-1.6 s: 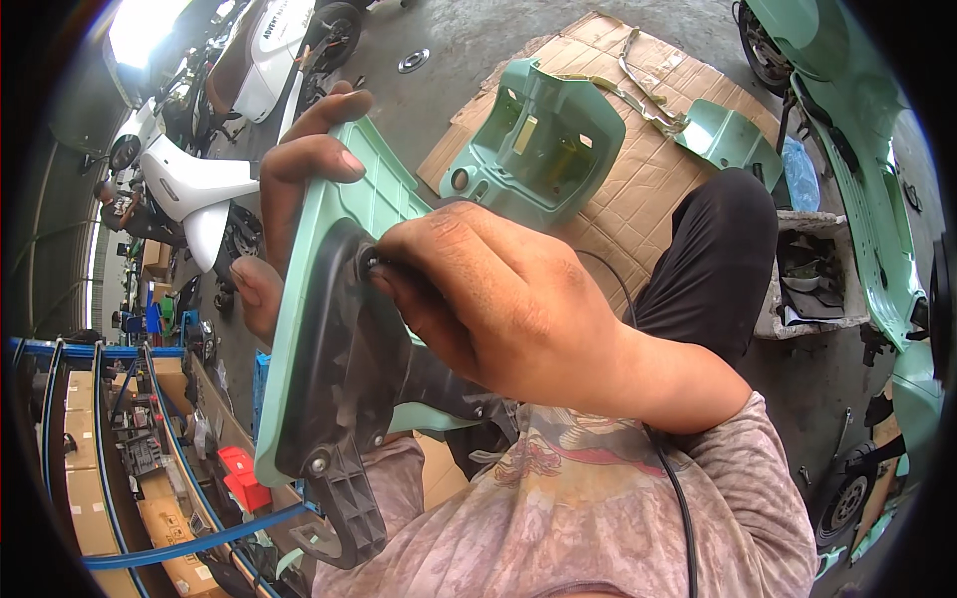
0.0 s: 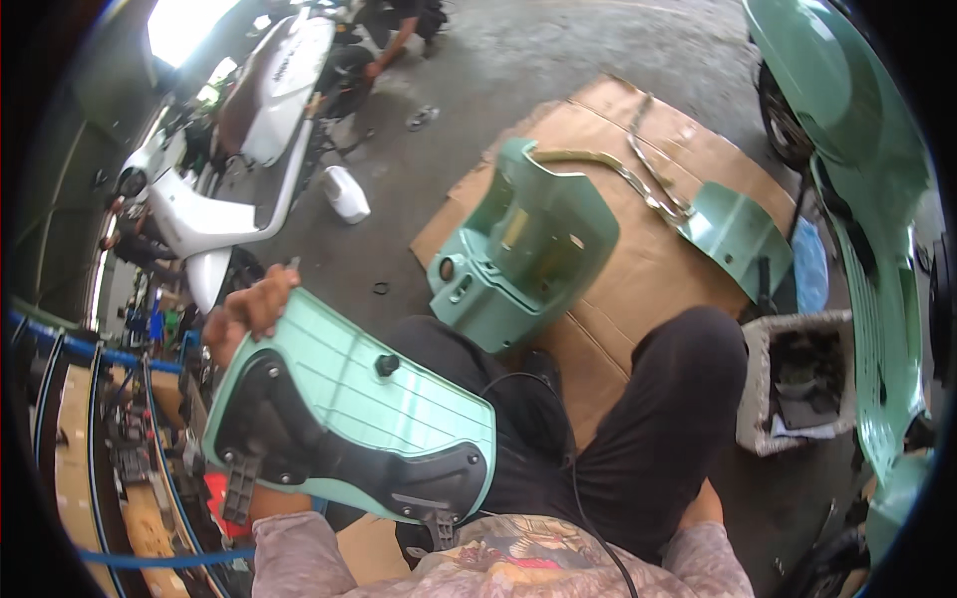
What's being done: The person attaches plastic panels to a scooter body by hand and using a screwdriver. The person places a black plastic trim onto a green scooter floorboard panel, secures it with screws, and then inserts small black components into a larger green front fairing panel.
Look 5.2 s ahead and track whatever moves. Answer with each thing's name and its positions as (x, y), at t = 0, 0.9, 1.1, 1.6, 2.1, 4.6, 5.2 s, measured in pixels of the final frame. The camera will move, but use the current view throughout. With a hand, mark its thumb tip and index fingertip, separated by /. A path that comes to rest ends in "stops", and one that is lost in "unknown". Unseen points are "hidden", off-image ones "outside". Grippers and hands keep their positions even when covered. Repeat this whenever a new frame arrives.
green panel with black trim and hinges: (351, 419) (317, 461) (314, 477) (300, 482) (303, 483) (300, 470) (307, 467)
long screwdriver with green handle: hidden (736, 277) (639, 348) (600, 372) (591, 366) (557, 387) (514, 431)
small screw: (274, 372) (271, 402) stops
left hand: (216, 310)/(254, 339) (199, 335)/(256, 352) (189, 337)/(251, 361) (174, 327)/(239, 348) (169, 318)/(251, 353) (185, 334)/(242, 358) (193, 337)/(245, 360)
right hand: (686, 427)/(699, 426) (775, 461)/(787, 410) (760, 534)/(795, 444) (783, 588)/(830, 491) (788, 586)/(835, 491) unknown

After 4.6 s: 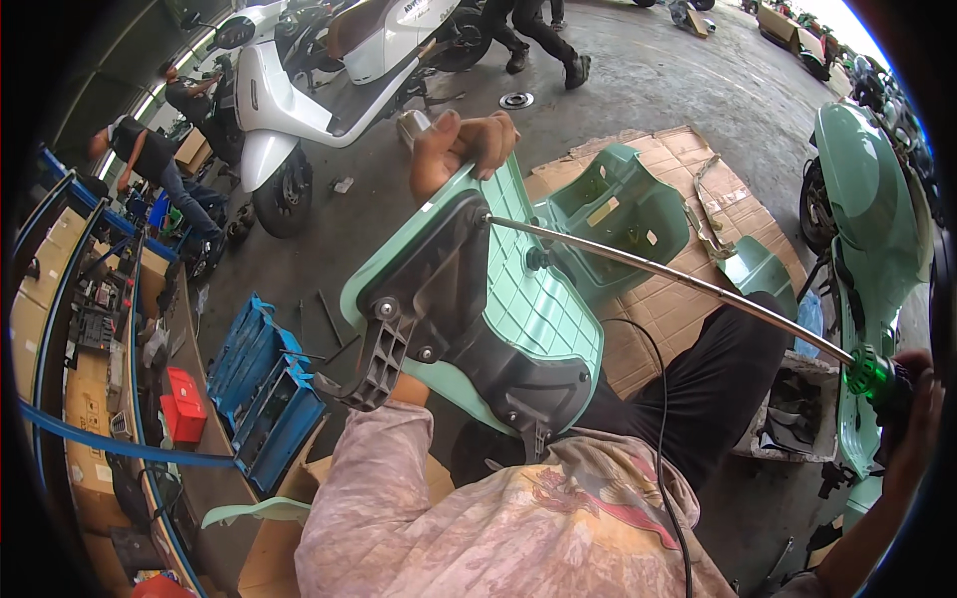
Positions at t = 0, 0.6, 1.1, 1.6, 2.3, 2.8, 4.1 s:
green panel with black trim and hinges: (478, 306) (483, 307) (477, 309) (481, 312) (478, 313) (479, 313) (523, 307)
long screwdriver with green handle: (710, 290) (710, 293) (706, 279) (709, 282) (712, 286) (710, 301) (775, 334)
small screw: (486, 218) (489, 218) (489, 220) (504, 212) (499, 219) (499, 229) (508, 205)
left hand: (449, 111)/(476, 171) (444, 120)/(471, 176) (455, 117)/(484, 174) (468, 116)/(492, 173) (462, 125)/(489, 179) (468, 128)/(492, 181) (498, 102)/(504, 152)
right hand: (923, 403)/(915, 355) (885, 418)/(898, 348) (898, 397)/(907, 342) unknown

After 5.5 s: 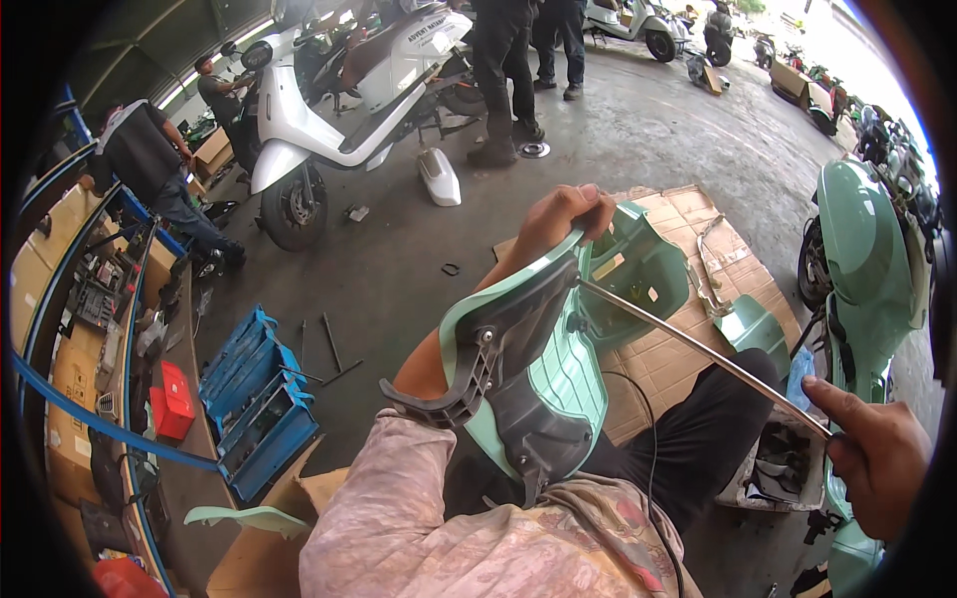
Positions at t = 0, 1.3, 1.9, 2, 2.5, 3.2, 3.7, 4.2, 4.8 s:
green panel with black trim and hinges: (526, 366) (535, 365) (526, 359) (520, 360) (508, 356) (509, 342) (576, 330) (578, 355) (561, 375)
long screwdriver with green handle: (725, 363) (712, 339) (714, 313) (792, 349) hidden hidden hidden hidden hidden
small screw: (577, 281) (591, 275) (548, 266) (542, 265) (516, 260) hidden hidden hidden (471, 303)
left hand: (582, 187)/(569, 237) (607, 190)/(597, 240) (574, 193)/(562, 240) (552, 190)/(544, 238) (516, 192)/(517, 233) (514, 171)/(512, 210) (483, 193)/(497, 200) (469, 211)/(482, 220) (484, 280)/(502, 303)
right hand: (837, 453)/(809, 393) (808, 412)/(783, 370) (790, 398)/(772, 366) (807, 402)/(800, 376) (680, 499)/(682, 496) (734, 435)/(746, 418) (680, 377)/(684, 355) (679, 385)/(676, 372) (686, 399)/(681, 375)

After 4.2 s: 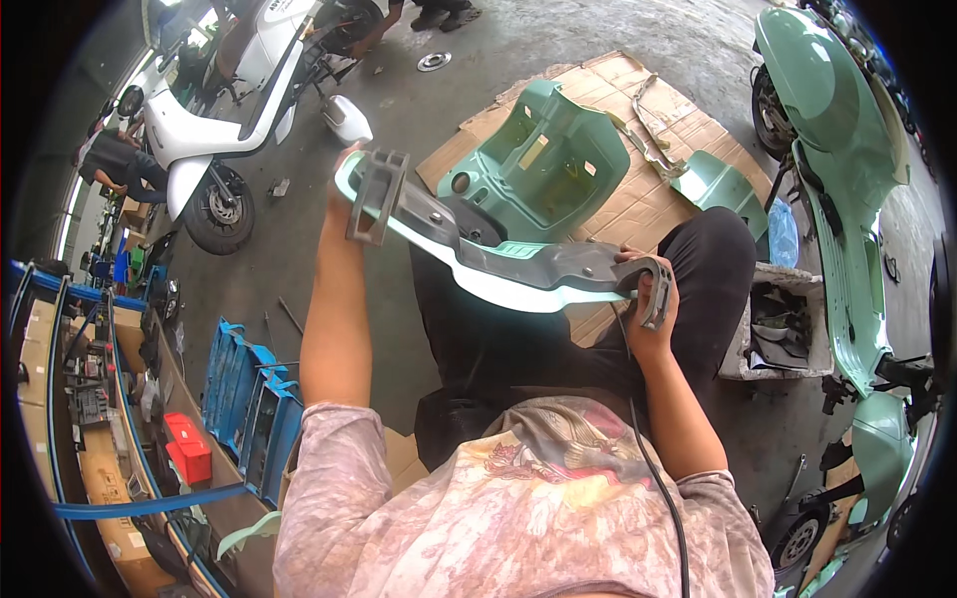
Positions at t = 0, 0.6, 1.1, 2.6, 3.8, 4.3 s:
green panel with black trim and hinges: (508, 262) (492, 292) (510, 295) (431, 159) (672, 250) (638, 235)
small screw: hidden (369, 244) (392, 333) hidden hidden hidden
left hand: (355, 146)/(370, 150) (384, 212)/(418, 227) (388, 277)/(425, 265) (354, 230)/(362, 208) (660, 256)/(665, 241) (668, 249)/(670, 243)
right hand: (637, 271)/(631, 257) (646, 288)/(637, 260) (645, 290)/(637, 255) (592, 265)/(602, 238) (639, 288)/(635, 297) (650, 300)/(652, 308)

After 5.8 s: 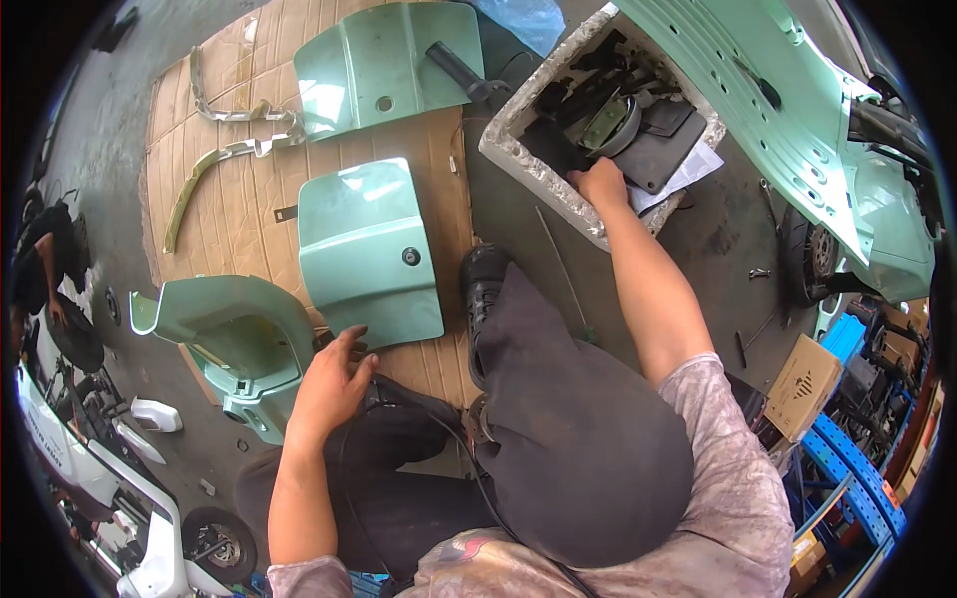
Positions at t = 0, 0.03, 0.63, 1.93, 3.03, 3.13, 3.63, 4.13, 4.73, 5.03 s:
large green front fairing panel: (239, 344) (239, 344) (239, 344) (239, 344) (239, 344) (239, 344) (239, 344) (238, 351) (240, 443) (250, 442)
black rectangular plastic cover: (550, 145) (549, 145) (488, 222) (315, 388) (445, 365) (440, 356) stops
black rectangular plastic cover: (665, 118) (665, 118) (665, 118) (669, 108) (566, 137) (418, 266) (146, 466) (190, 483) (268, 450) (297, 421)
left hand: (371, 361)/(362, 333) (369, 360)/(360, 332) (434, 257)/(460, 247) (277, 384)/(279, 368) (420, 338)/(421, 331) (351, 322)/(392, 308) (138, 465)/(143, 430) (155, 487)/(167, 448) (233, 445)/(248, 415) (271, 414)/(282, 379)
right hand: (571, 175)/(593, 172) (571, 173)/(593, 169) (531, 241)/(537, 222) (624, 92)/(659, 95) (614, 135)/(599, 122) (508, 207)/(482, 189) (150, 319)/(136, 271) (179, 292)/(194, 271) (196, 432)/(203, 405) (213, 426)/(224, 403)

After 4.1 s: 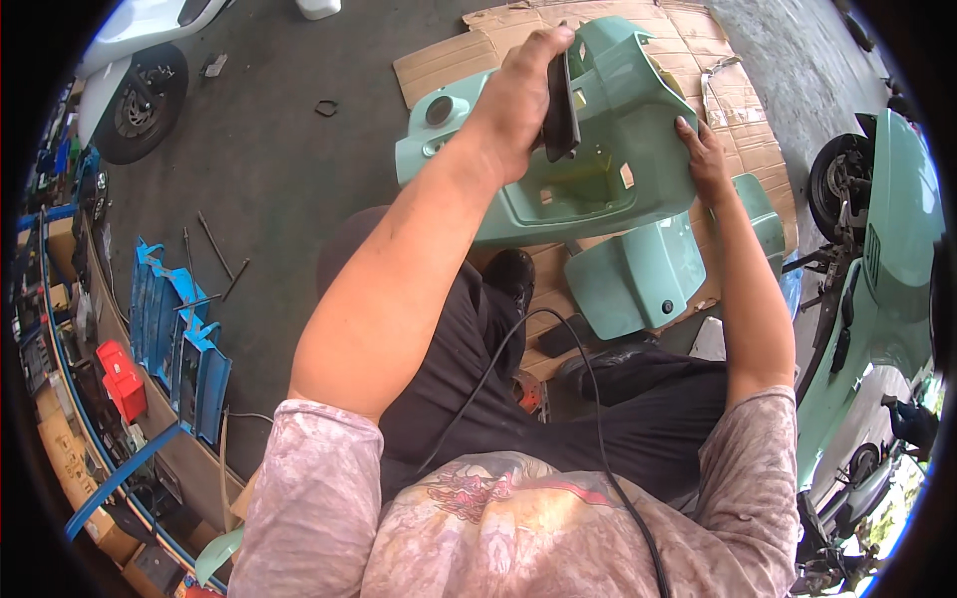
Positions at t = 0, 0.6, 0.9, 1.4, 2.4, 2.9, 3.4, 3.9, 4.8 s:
large green front fairing panel: (568, 142) (551, 175) (560, 193) (565, 211) (567, 205) (569, 207) (567, 208) stops
black rectangular plastic cover: (561, 105) (529, 224) (558, 250) (584, 260) (594, 265) (591, 263) (594, 263) (590, 262) (571, 255)
left hand: (576, 37)/(575, 65) (531, 156)/(539, 168) (564, 208)/(569, 206) (585, 219)/(600, 221) (604, 242)/(604, 221) (600, 231)/(604, 240) (608, 253)/(597, 230) (599, 275)/(593, 250) (550, 232)/(554, 234)
right hand: (678, 120)/(668, 122) (665, 173)/(653, 168) (683, 211)/(666, 206) (699, 214)/(676, 208) (696, 207)/(676, 202) stops

